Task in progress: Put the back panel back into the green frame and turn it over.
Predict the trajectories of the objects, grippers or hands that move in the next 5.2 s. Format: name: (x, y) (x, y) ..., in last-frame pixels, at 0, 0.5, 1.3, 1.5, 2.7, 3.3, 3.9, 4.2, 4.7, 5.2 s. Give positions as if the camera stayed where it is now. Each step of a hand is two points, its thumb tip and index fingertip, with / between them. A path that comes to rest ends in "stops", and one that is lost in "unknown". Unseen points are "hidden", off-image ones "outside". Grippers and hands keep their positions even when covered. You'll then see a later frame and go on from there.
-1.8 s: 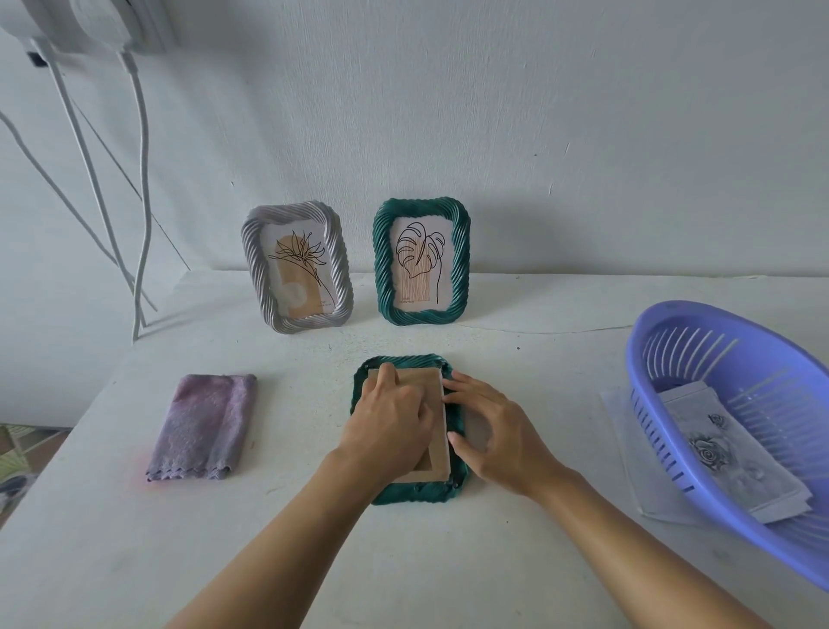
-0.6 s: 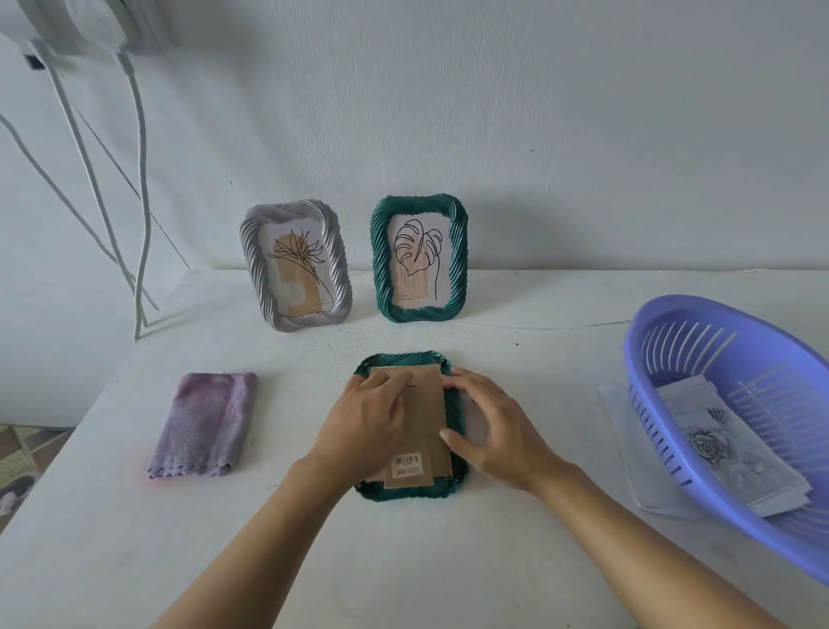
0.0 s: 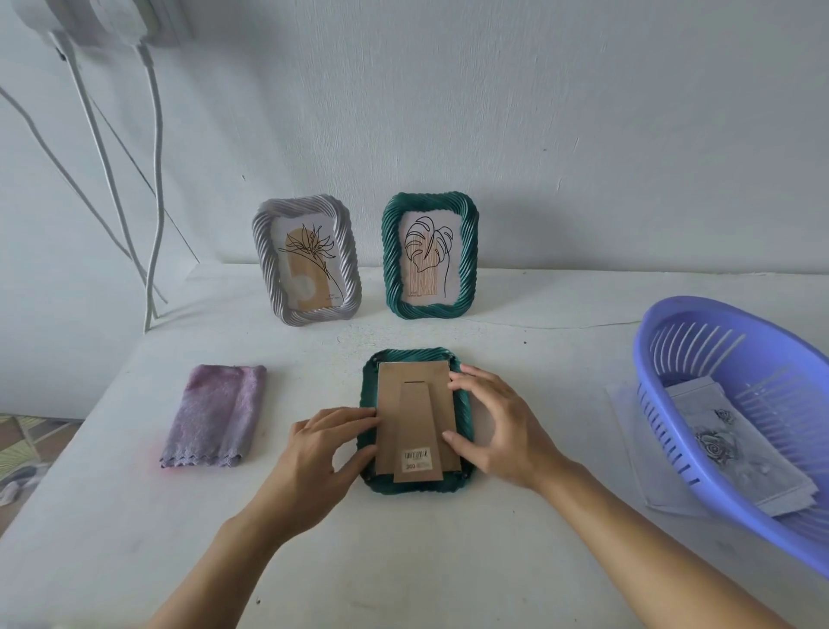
left hand: (377, 443)/(381, 416) (377, 453)/(381, 416) (376, 487)/(367, 469) (377, 493)/(368, 477) (382, 471)/(376, 475) (379, 468)/(382, 470) (390, 466)/(387, 459) (395, 458)/(391, 459) (407, 460)/(395, 460) (414, 462)/(391, 454)
right hand: (445, 431)/(450, 386) (443, 432)/(449, 386) (453, 430)/(452, 402) (466, 458)/(471, 436) (453, 463)/(452, 458) (452, 463)/(453, 462) (466, 468)/(477, 462) (464, 468)/(470, 463) (464, 469)/(469, 466) (459, 476)/(459, 475)

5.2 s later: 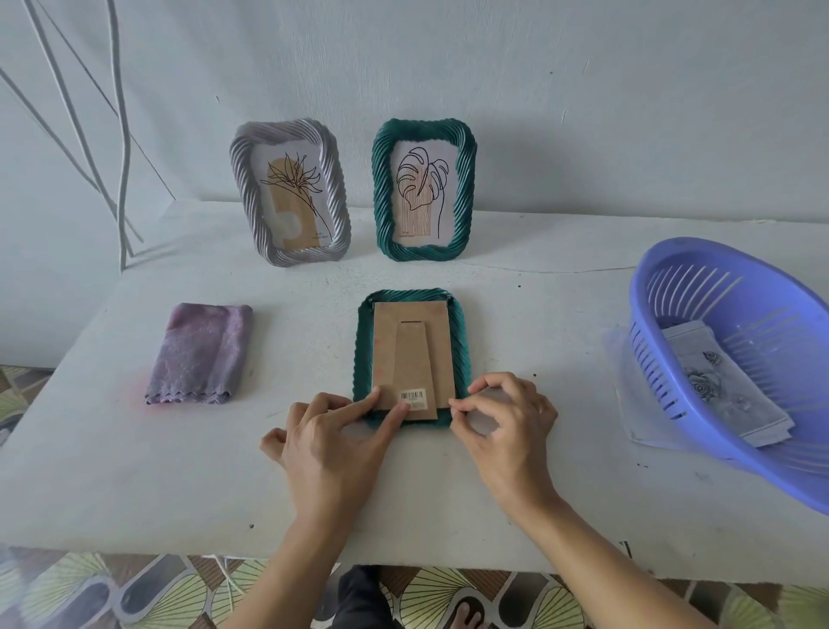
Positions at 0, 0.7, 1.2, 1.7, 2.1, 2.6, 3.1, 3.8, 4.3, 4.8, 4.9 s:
left hand: (405, 397)/(381, 391) (384, 295)/(376, 288) (386, 299)/(385, 292) (399, 303)/(390, 300) (398, 296)/(397, 295) (395, 297)/(395, 301) (399, 301)/(382, 298) (397, 307)/(381, 305) (398, 304)/(382, 304) (421, 362)/(416, 330) (425, 366)/(420, 335)
right hand: (449, 413)/(450, 411) (430, 311)/(438, 293) (432, 312)/(444, 296) (433, 313)/(444, 297) (432, 314)/(445, 299) (433, 312)/(445, 298) (430, 312)/(441, 298) (430, 310)/(441, 301) (429, 312)/(442, 298) (447, 314)/(465, 305) (448, 318)/(464, 309)

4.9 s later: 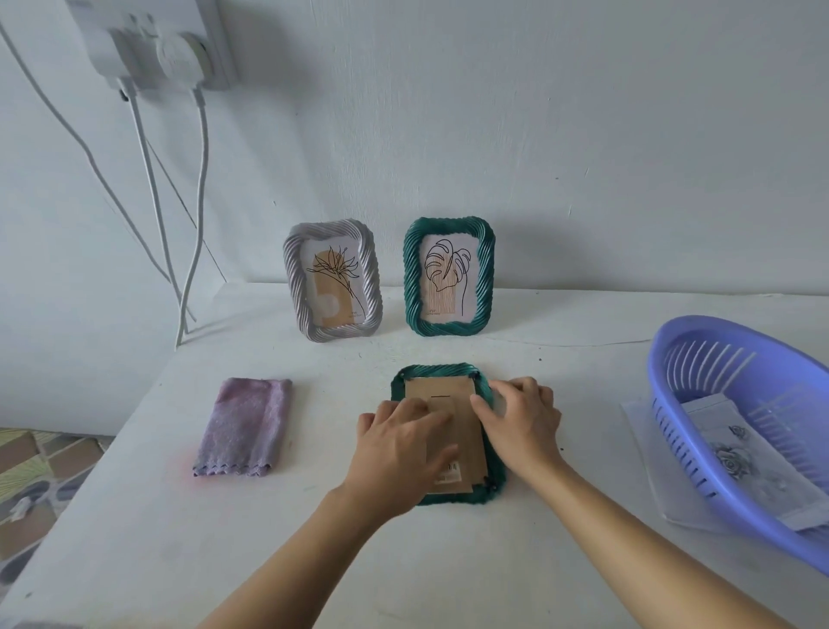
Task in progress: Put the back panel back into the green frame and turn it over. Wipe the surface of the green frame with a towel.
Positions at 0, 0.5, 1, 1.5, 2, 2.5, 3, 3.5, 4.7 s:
green picture frame with rose drawing: (447, 433) (449, 417) (447, 426) (434, 429) (433, 430) (435, 429) (435, 429) (439, 437) (431, 428)
brown cardboard back panel: (449, 431) (450, 407) hidden hidden hidden hidden hidden hidden hidden
purple towel: (244, 427) (244, 427) (244, 427) (244, 427) (244, 427) (248, 424) (316, 416) (470, 396) (427, 438)
left hand: (457, 440)/(450, 409) (513, 446)/(476, 380) (414, 407)/(426, 369) (382, 432)/(400, 401) (315, 399)/(321, 391) (252, 416)/(209, 411) (306, 386)/(311, 392) (427, 381)/(421, 367) (423, 495)/(394, 409)
right hand: (475, 392)/(489, 382) (505, 379)/(486, 353) (477, 378)/(459, 358) (485, 402)/(471, 383) (469, 403)/(473, 387) (469, 403)/(473, 386) (468, 396)/(469, 379) (469, 386)/(471, 369) (428, 463)/(402, 444)

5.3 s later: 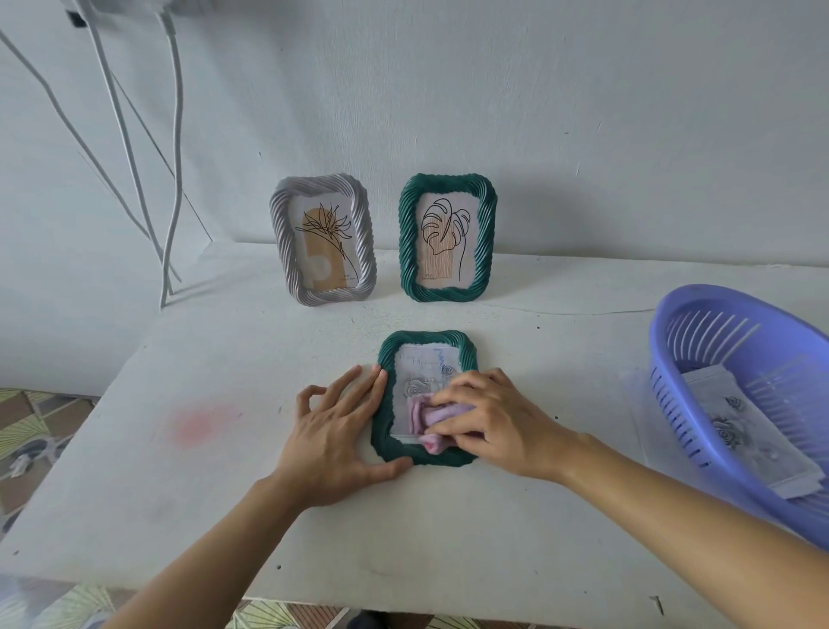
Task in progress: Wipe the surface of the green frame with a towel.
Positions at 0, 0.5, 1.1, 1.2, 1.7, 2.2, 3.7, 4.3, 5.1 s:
green picture frame with rose drawing: (426, 396) (427, 396) (425, 394) (425, 394) (427, 391) (424, 386) (421, 384) (446, 388) (446, 388)
purple towel: (434, 420) (430, 346) (428, 428) (451, 425) (430, 349) (407, 409) (424, 416) (457, 355) (403, 374)
left hand: (412, 458)/(386, 371) (414, 459)/(388, 369) (414, 462)/(385, 373) (415, 461)/(386, 372) (414, 458)/(385, 368) (413, 454)/(386, 369) (411, 454)/(385, 365) (416, 363)/(418, 352) (374, 336)/(379, 338)
right hand: (446, 431)/(428, 432) (440, 361)/(427, 358) (441, 434)/(426, 439) (459, 432)/(453, 435) (436, 354)/(436, 365) (419, 410)/(421, 422) (432, 415)/(428, 430) (452, 345)/(455, 322) (427, 348)/(443, 315)

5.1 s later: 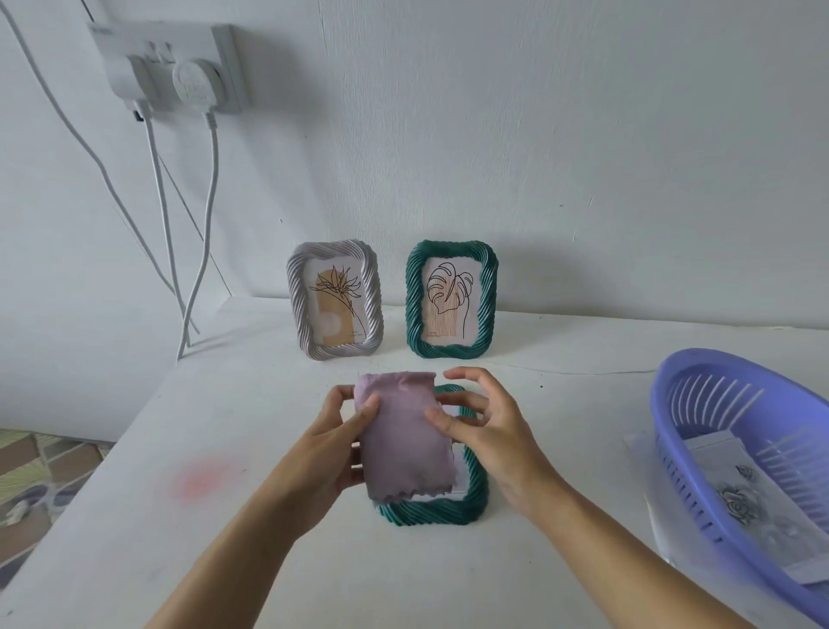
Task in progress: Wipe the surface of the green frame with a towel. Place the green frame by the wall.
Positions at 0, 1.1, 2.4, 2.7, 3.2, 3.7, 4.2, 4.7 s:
green picture frame with rose drawing: (456, 467) (428, 449) (432, 451) (446, 446) (503, 424) (569, 327) (603, 268) (578, 308)
purple towel: (404, 436) (271, 397) (258, 409) stops
left hand: (377, 397)/(382, 398) (282, 403)/(288, 381) (392, 422)/(389, 423) (393, 422)/(392, 402) (452, 391)/(450, 351) (517, 308)/(515, 278) (552, 265)/(563, 231) (528, 308)/(535, 273)
right hand: (427, 411)/(445, 377) (457, 438)/(466, 418) (463, 421)/(473, 402) (480, 417)/(489, 393) (535, 397)/(550, 358) (605, 323)/(628, 291) (638, 276)/(654, 245) (614, 317)/(628, 296)

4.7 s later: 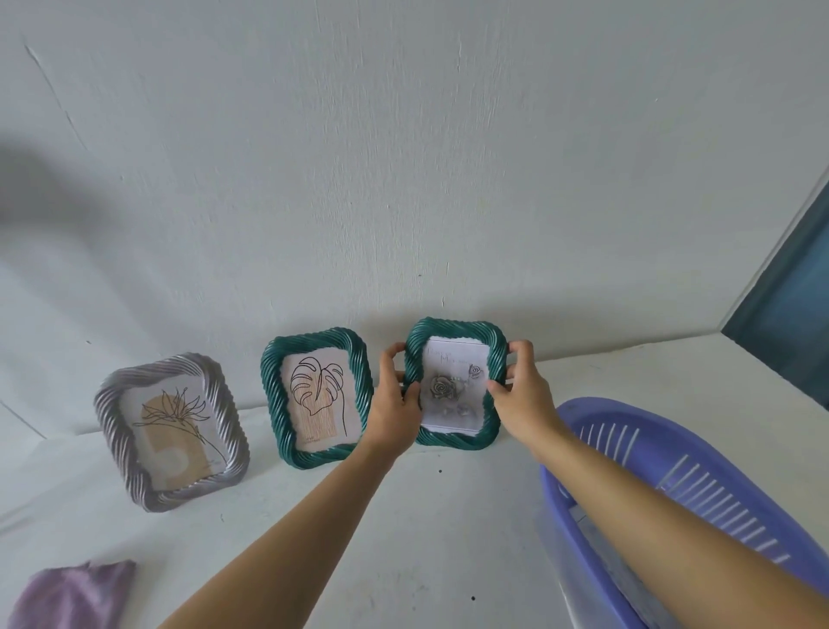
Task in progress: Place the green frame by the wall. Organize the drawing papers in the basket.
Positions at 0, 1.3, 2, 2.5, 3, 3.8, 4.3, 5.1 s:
purple plastic basket: (674, 512) (674, 512) (681, 518) (740, 507) (749, 515) (769, 528) (748, 541) (751, 574)
stack of white paper sheets: (570, 577) (570, 577) (570, 577) (603, 576) (598, 573) (598, 573) (529, 550) (486, 544)
left hand: (410, 388)/(408, 349) (444, 421)/(460, 413) (570, 617)/(556, 573) (563, 554)/(555, 542) (585, 543)/(542, 498) (565, 549)/(561, 505) (506, 540)/(492, 527) (467, 545)/(449, 520)
right hand: (494, 383)/(502, 358) (553, 423)/(550, 405) (613, 578)/(601, 519) (665, 551)/(650, 504) (662, 558)/(648, 507) (660, 557)/(648, 509) (609, 555)/(605, 502) (526, 539)/(506, 508)

